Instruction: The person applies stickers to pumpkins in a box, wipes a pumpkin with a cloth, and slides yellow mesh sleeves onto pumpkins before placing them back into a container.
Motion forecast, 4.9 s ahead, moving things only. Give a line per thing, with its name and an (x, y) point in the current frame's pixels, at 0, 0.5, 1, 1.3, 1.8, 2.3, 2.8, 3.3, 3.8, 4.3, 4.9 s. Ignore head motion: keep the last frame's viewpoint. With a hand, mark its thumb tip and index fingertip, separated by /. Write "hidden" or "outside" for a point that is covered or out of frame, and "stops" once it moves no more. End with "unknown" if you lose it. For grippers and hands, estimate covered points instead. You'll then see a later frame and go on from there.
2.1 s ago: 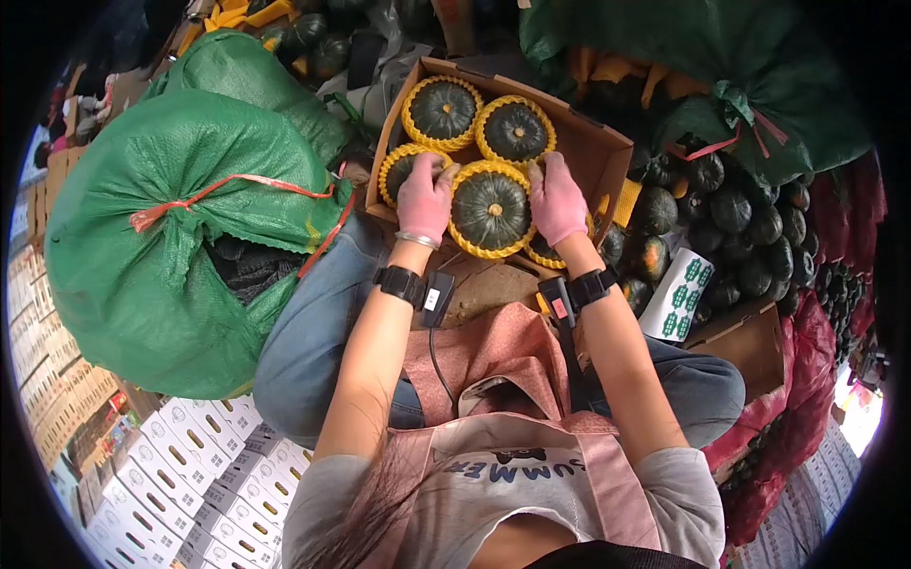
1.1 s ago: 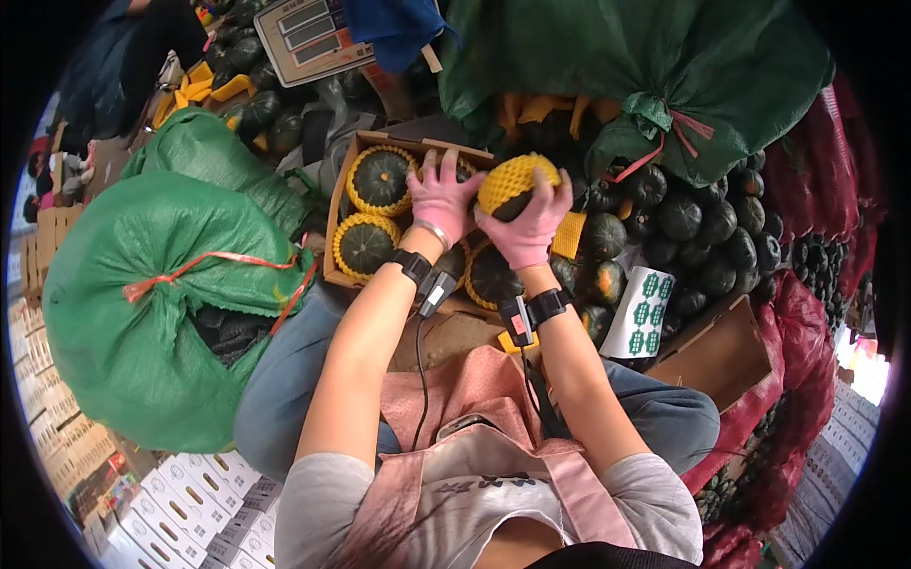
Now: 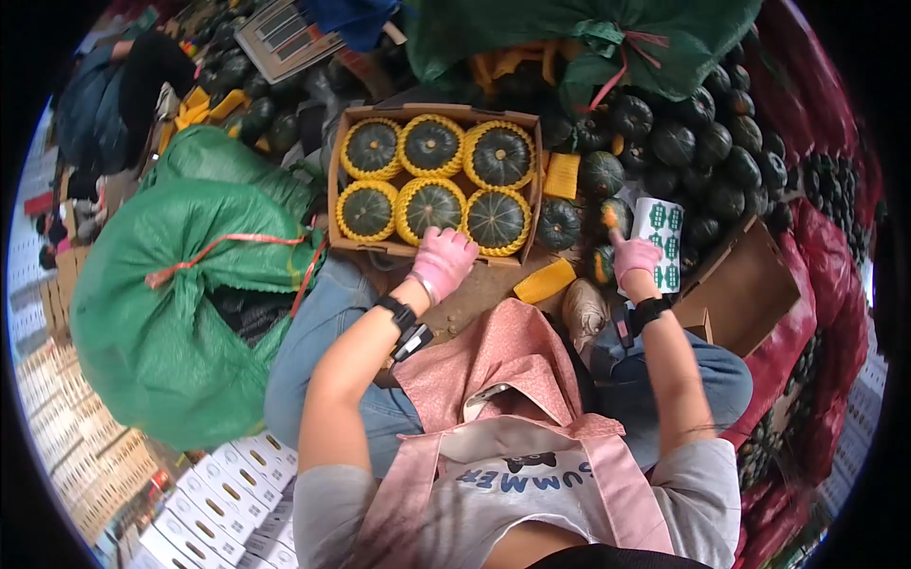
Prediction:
white sticker backing sheet: (656, 242) (653, 262) (632, 197) (597, 172) (464, 315) (457, 326) (463, 354) (451, 331) (434, 323) (426, 322) (446, 321)
green label sticker: (658, 215) (658, 214) (659, 213) (660, 213) (537, 297) (523, 328) (518, 341) (499, 303) (443, 212) stops
green label sticker: (656, 242) (651, 220) (644, 195) (619, 181) (477, 306) (465, 327) (464, 331) (456, 297) (444, 301) (443, 301) (491, 270)
green label sticker: hidden hidden hidden (569, 165) (419, 317) (411, 335) (408, 330) (405, 302) stops
green label sticker: (675, 219) (665, 225) (650, 235) (637, 243) (537, 344) (531, 368) (522, 386) (509, 350) (472, 339) (463, 339) (485, 339)
green label sticker: (672, 248) (652, 239) (622, 227) (595, 217) (485, 352) (479, 370) (470, 381) (461, 349) (441, 337) (435, 334) (451, 336)
green label sticker: (672, 276) (642, 253) (592, 221) (547, 194) (429, 371) (426, 383) (414, 382) (409, 351) (403, 339) (400, 336) (411, 337)
left hand: (469, 269)/(465, 250) (502, 201)/(483, 190) (462, 146)/(449, 123) (463, 149)/(464, 143) (403, 303)/(403, 282) (395, 312)/(400, 296) (385, 298)/(397, 284) (385, 292)/(395, 292) (401, 302)/(398, 295) (400, 302)/(397, 294) (408, 297)/(407, 290)
right hand: (623, 250)/(622, 229) (647, 233)/(638, 226) (667, 191)/(659, 179) (651, 187)/(644, 167) (537, 311)/(545, 215) (539, 332)/(527, 265) (530, 332)/(534, 319) (520, 295)/(512, 279) (461, 196)/(459, 185) (464, 210)/(457, 200) (491, 255)/(492, 241)

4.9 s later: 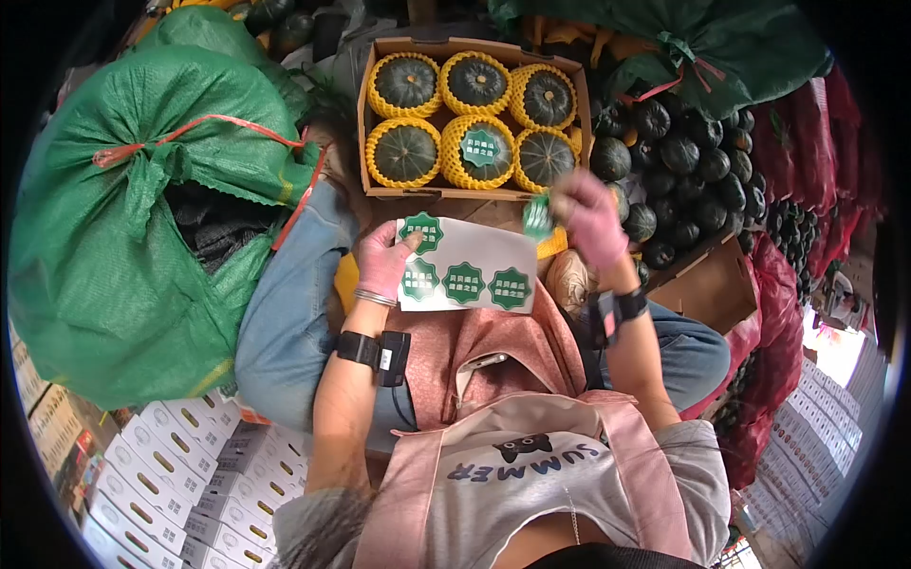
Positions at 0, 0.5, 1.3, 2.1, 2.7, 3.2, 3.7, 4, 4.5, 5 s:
white sticker backing sheet: (467, 265) (479, 258) (453, 272) (454, 254) (489, 244) (472, 258) (473, 247) (480, 258) (477, 245) (445, 233)
green label sticker: (538, 216) (543, 161) stops
green label sticker: (420, 233) (441, 233) (405, 158) (403, 151) stops
green label sticker: (510, 289) (518, 285) (494, 297) (501, 276) (551, 276) (534, 215) (605, 111) (564, 102) (547, 97) (552, 96)
green label sticker: (464, 283) (476, 277) (450, 288) (451, 272) (497, 265) (474, 218) (478, 224) (491, 236) (489, 230) (470, 218)
green label sticker: (419, 279) (434, 274) (411, 278) (405, 270) (443, 257) (411, 224) (426, 221) (442, 227) (440, 224) (422, 214)
left hand: (423, 232)/(423, 223) (441, 241)/(441, 222) (405, 263)/(408, 232) (402, 254)/(406, 218) (423, 218)/(427, 217) (398, 206)/(404, 208) (415, 207)/(415, 211) (431, 212)/(430, 218) (432, 212)/(430, 216) (413, 204)/(416, 206)
right hand: (552, 201)/(552, 187) (556, 162)/(553, 145) (425, 141)/(415, 125) (507, 181)/(518, 149) (560, 281)/(562, 261) (554, 216)/(544, 199) (624, 115)/(632, 91) (585, 98)/(586, 87) (550, 98)/(552, 85) (487, 209)/(480, 198)

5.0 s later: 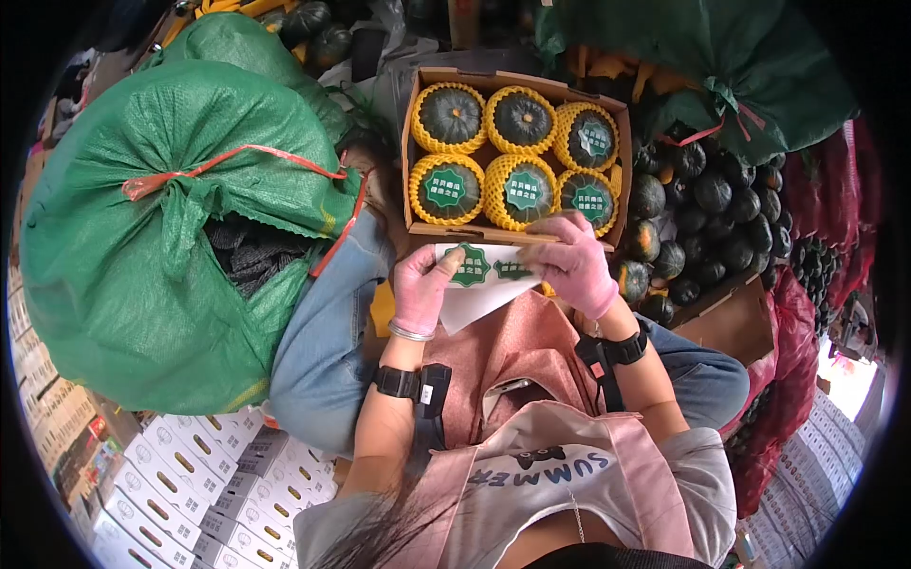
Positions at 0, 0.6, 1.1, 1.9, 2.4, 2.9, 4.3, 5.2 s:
white sticker backing sheet: (488, 282) (482, 279) (480, 283) (461, 312) (461, 309) (352, 47) hidden (225, 63)
green label sticker: (514, 269) (526, 116) stops
green label sticker: (468, 265) (462, 265) (464, 265) (456, 111) stops
left hand: (457, 249)/(460, 250) (457, 253)/(457, 254) (460, 252)/(460, 255) (454, 262)/(448, 267) (463, 273)/(453, 273) (284, 81)/(262, 76) (479, 138)/(474, 94) (304, 452)/(296, 440)
right hand: (531, 262)/(525, 251) (524, 109)/(543, 83) (528, 125)/(534, 104) (475, 101)/(472, 76) (468, 131)/(464, 121) (619, 199)/(617, 182) (492, 140)/(495, 90) (660, 226)/(645, 208)

